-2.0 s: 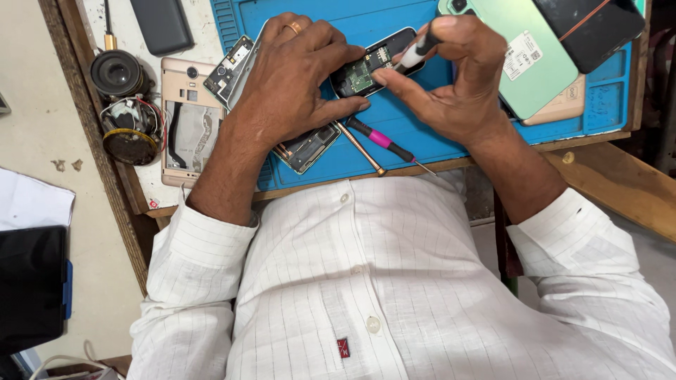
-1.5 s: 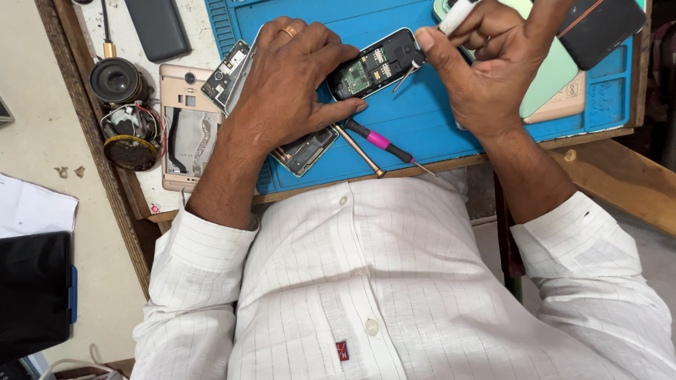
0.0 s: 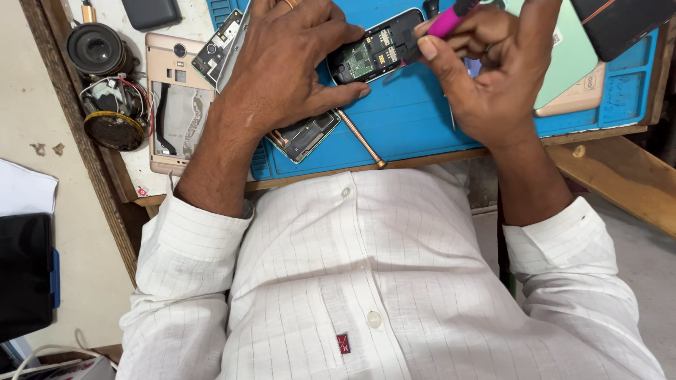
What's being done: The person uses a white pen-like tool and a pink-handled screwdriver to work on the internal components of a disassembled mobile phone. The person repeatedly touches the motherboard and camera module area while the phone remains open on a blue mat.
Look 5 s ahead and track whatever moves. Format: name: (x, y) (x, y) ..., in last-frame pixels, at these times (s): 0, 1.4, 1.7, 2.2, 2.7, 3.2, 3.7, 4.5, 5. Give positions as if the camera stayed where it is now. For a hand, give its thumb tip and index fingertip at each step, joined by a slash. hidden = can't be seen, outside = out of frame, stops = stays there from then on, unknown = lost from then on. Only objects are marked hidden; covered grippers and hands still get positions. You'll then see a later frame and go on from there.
pink-handled screwdriver: (446, 22) (419, 30) (432, 31) (458, 28) (439, 40) (433, 32) (429, 37) (428, 38) outside
small open black phone: (377, 49) (372, 51) (384, 48) (388, 46) (387, 47) (386, 46) (386, 49) (384, 48) (408, 39)
left hand: (356, 97)/(350, 38) (360, 99)/(353, 38) (368, 97)/(365, 39) (369, 98)/(364, 37) (369, 99)/(364, 39) (369, 96)/(363, 37) (369, 101)/(366, 38) (367, 102)/(364, 36) (393, 100)/(393, 15)
right hand: (437, 45)/outside (409, 51)/outside (396, 55)/outside (430, 47)/outside (409, 55)/outside (398, 59)/outside (397, 60)/(455, 0) (397, 62)/outside (459, 17)/outside

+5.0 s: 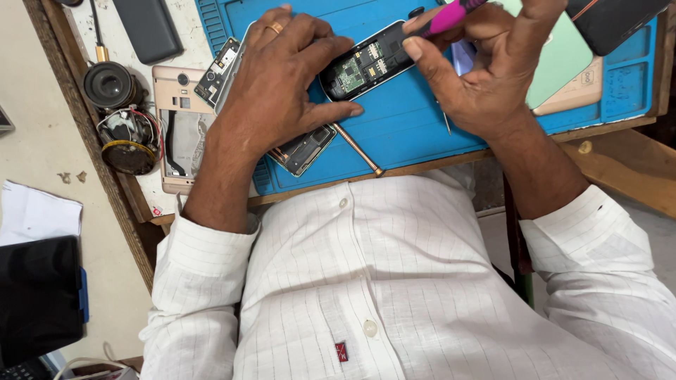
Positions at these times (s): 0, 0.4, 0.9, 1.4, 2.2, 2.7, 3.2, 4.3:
pink-handled screwdriver: (447, 17) (420, 29) (397, 26) (405, 34) (377, 53) (406, 42) outside (465, 53)
small open black phone: (369, 62) (364, 42) (364, 42) (365, 44) (347, 64) (359, 63) (369, 72) (367, 81)
left hand: (364, 118)/(355, 41) outside (355, 360)/(342, 328) (361, 95)/(338, 38) (344, 115)/(325, 53) (351, 117)/(331, 61) (343, 112)/(340, 59) (389, 141)/(370, 75)
right hand: (415, 38)/outside (397, 47)/outside (378, 51)/outside (384, 53)/(415, 1) (358, 68)/(383, 21) (378, 65)/(436, 12) (438, 20)/outside (438, 72)/(518, 7)

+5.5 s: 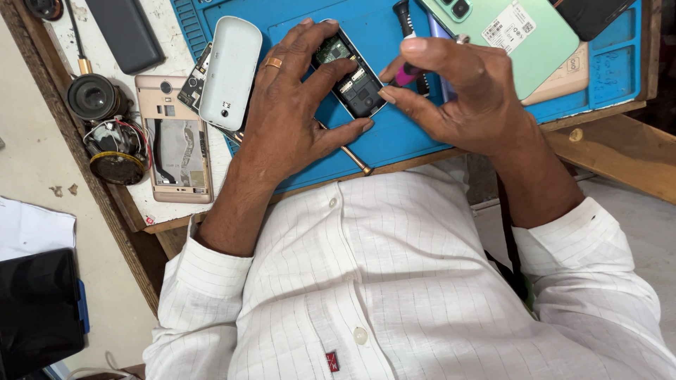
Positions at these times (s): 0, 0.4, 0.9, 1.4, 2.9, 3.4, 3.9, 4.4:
pink-handled screwdriver: (407, 74) (413, 73) (426, 64) (474, 34) (436, 57) (435, 62) (399, 70) (411, 65)
small open black phone: (349, 72) (349, 74) (352, 74) (366, 80) (346, 84) (349, 83) (344, 84) (349, 87)
left hand: (367, 127)/(350, 71) (368, 131)/(351, 73) (371, 133)/(354, 72) (378, 144)/(356, 68) (338, 112)/(337, 100) (341, 112)/(340, 103) (337, 114)/(334, 105) (340, 117)/(337, 109)
right hand: (383, 93)/(410, 54) (381, 92)/(422, 44) (391, 86)/(446, 16) (446, 58)/outside (413, 71)/(471, 14) (410, 79)/(470, 26) (375, 91)/(406, 41) (390, 86)/(427, 34)

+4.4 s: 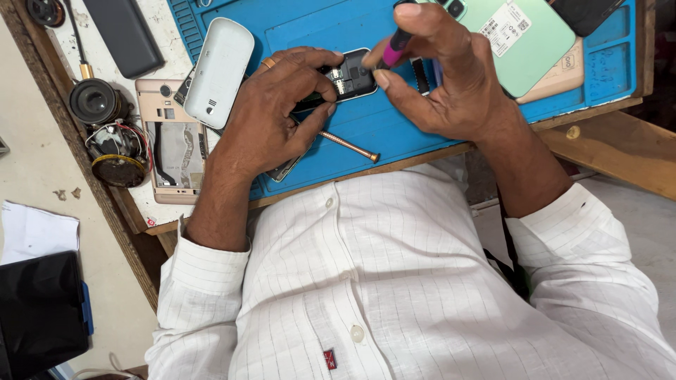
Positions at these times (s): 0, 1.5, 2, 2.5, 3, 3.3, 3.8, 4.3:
pink-handled screwdriver: (392, 54) (408, 52) (403, 61) (392, 73) (393, 76) (395, 75) (419, 50) (405, 65)
left hand: (329, 109)/(325, 101) (342, 109)/(340, 78) stops
right hand: (374, 76)/(403, 22) (396, 69)/(431, 12) (390, 77)/(423, 26) (375, 95)/(401, 53) (382, 93)/(405, 48) (379, 96)/(401, 47) (400, 66)/(451, 12) (390, 76)/(426, 27)

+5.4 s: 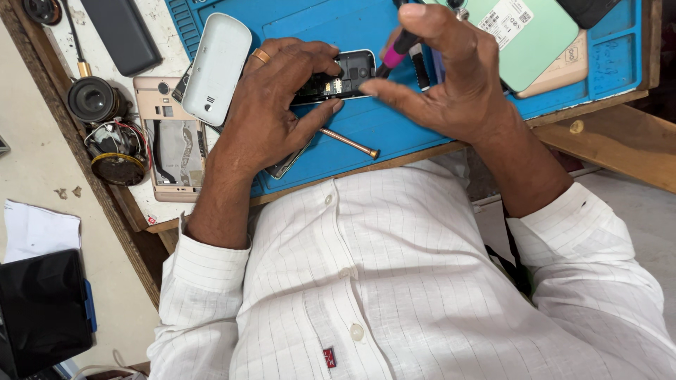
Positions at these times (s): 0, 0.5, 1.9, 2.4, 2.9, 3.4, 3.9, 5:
pink-handled screwdriver: (393, 57) (396, 53) (387, 15) (376, 37) (372, 51) (369, 60) (358, 71) (374, 66)
small open black phone: (335, 78) (336, 78) (320, 47) (328, 40) (332, 35) (332, 37) (331, 48) (333, 45)
left hand: (338, 105)/(333, 71) (341, 106)/(336, 74) (280, 94)/(297, 62) (327, 114)/(318, 69) (331, 108)/(322, 66) (330, 110)/(321, 68) (329, 117)/(321, 78) (330, 113)/(322, 74)
right hand: (371, 83)/(406, 23) (377, 80)/(417, 16) (371, 49)/outside (361, 65)/outside (358, 77)/outside (355, 84)/(381, 18) (341, 98)/(364, 37) (368, 85)/(388, 23)

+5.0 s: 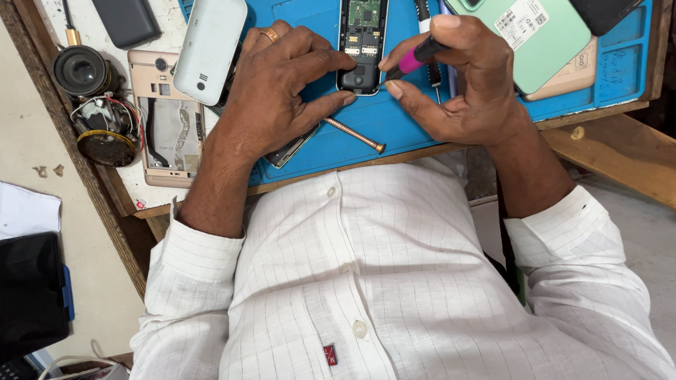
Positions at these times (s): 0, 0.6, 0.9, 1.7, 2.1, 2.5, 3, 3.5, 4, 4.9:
pink-handled screwdriver: (410, 62) (377, 78) (370, 70) (394, 24) (387, 54) (382, 89) (405, 84) (408, 93) (404, 98) (395, 63)
small open black phone: (362, 38) (352, 39) (345, 32) outside (343, 8) (351, 28) (355, 40) (360, 50) (360, 55) (328, 62)
left hand: (354, 105)/(349, 66) (343, 108)/(339, 68) (333, 101)/(332, 63) (337, 75)/(335, 22) (333, 90)/(333, 36) (339, 110)/(338, 58) (346, 122)/(342, 70) (350, 129)/(346, 78) (350, 132)/(346, 83) (319, 134)/(313, 93)
right hand: (396, 81)/(436, 21) (364, 91)/(380, 56) (353, 93)/(375, 47) (371, 65)/outside (370, 81)/(404, 19) (370, 103)/(397, 62) (375, 101)/(422, 50) (378, 114)/(420, 70) (390, 124)/(424, 84) (368, 92)/outside

